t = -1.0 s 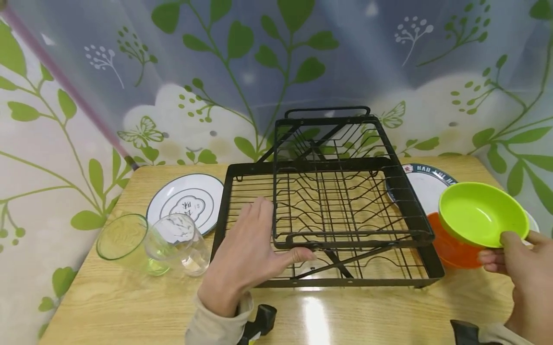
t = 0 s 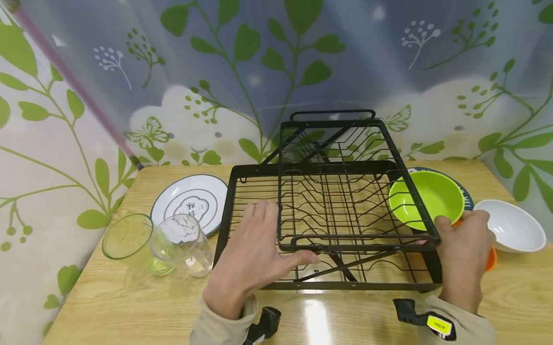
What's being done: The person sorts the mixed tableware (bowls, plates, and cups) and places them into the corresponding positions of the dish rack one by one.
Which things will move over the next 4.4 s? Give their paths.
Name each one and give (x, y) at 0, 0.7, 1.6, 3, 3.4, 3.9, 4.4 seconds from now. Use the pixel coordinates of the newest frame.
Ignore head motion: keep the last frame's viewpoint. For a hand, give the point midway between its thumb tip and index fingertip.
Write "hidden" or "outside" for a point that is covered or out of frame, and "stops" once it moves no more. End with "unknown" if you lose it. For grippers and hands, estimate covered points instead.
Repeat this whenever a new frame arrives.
lime green bowl: (426, 200) (412, 194) (394, 196) (377, 210) stops
right hand: (444, 218) (433, 203) (417, 205) (399, 206) (397, 204) (398, 204) (399, 211)

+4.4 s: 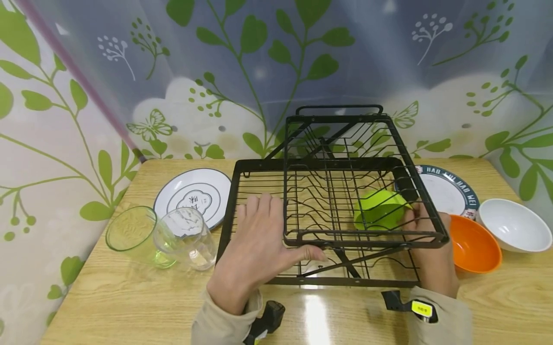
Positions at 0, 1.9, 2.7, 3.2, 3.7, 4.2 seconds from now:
orange bowl: (471, 244) hidden hidden (479, 231) (480, 227) (478, 225)

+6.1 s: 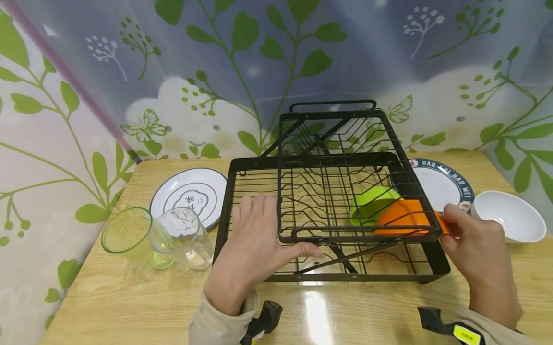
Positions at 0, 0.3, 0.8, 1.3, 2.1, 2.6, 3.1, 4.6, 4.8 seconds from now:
orange bowl: (410, 218) (388, 221) (385, 222) (383, 227) (382, 226) (381, 221) stops
white bowl: (511, 216) (511, 216) (511, 216) (511, 216) (511, 216) (511, 216) (506, 217) (497, 215) (496, 214)
right hand: (438, 225) (404, 217) (400, 218) (408, 222) (408, 221) (473, 223) (479, 227) (477, 234) (477, 234)

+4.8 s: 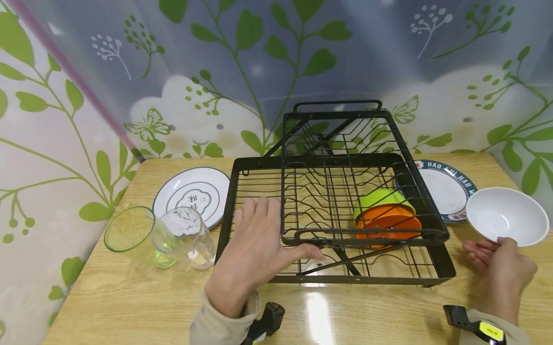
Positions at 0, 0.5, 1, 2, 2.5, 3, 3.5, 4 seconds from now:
white bowl: (507, 217) (504, 215) (507, 215) (448, 240) (420, 246) (404, 242) (401, 245) (395, 245)
right hand: (483, 237) (479, 239) (493, 241) (465, 263) (450, 253) (432, 244) (427, 245) (420, 243)

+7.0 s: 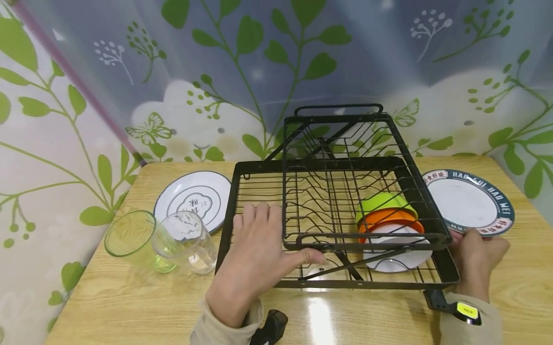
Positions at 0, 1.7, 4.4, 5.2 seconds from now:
white plate with teal lettered rim: (466, 202) (498, 158) hidden (366, 160)
right hand: (464, 229) (511, 191) unknown

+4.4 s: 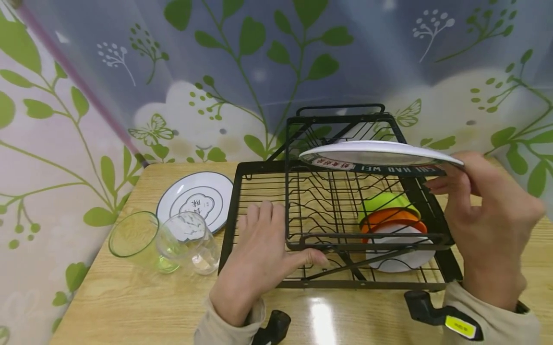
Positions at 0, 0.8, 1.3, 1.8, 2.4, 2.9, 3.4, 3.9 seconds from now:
white plate with teal lettered rim: hidden (368, 160) (366, 154) (365, 148) (361, 148) (361, 148) (361, 148) (367, 147)

